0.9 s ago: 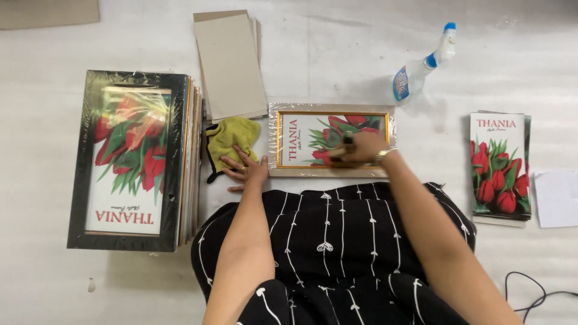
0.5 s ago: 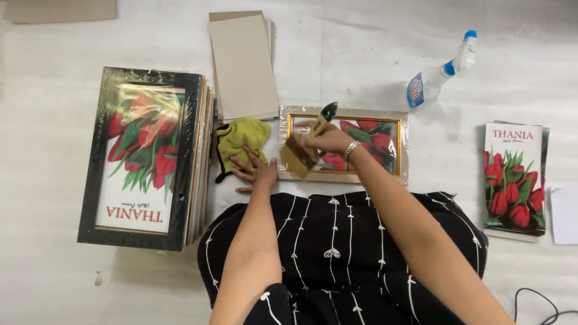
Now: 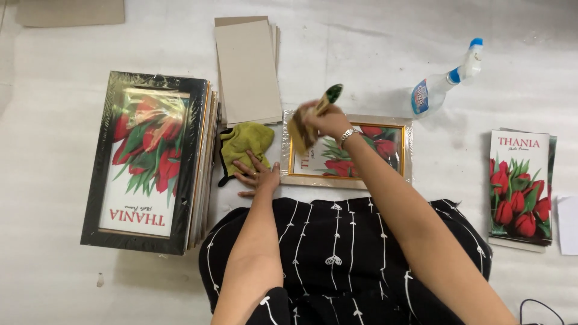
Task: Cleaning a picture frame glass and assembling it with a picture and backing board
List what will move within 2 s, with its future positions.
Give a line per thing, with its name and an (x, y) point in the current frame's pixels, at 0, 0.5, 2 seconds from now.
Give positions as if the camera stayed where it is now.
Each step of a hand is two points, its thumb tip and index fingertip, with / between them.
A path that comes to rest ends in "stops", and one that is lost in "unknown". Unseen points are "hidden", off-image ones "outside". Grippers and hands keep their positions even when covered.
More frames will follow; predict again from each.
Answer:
paintbrush with dark green handle: (311, 119) (301, 113) (390, 133)
right hand: (300, 119)/(300, 110) (301, 121)/(294, 104) (383, 137)/(391, 127)

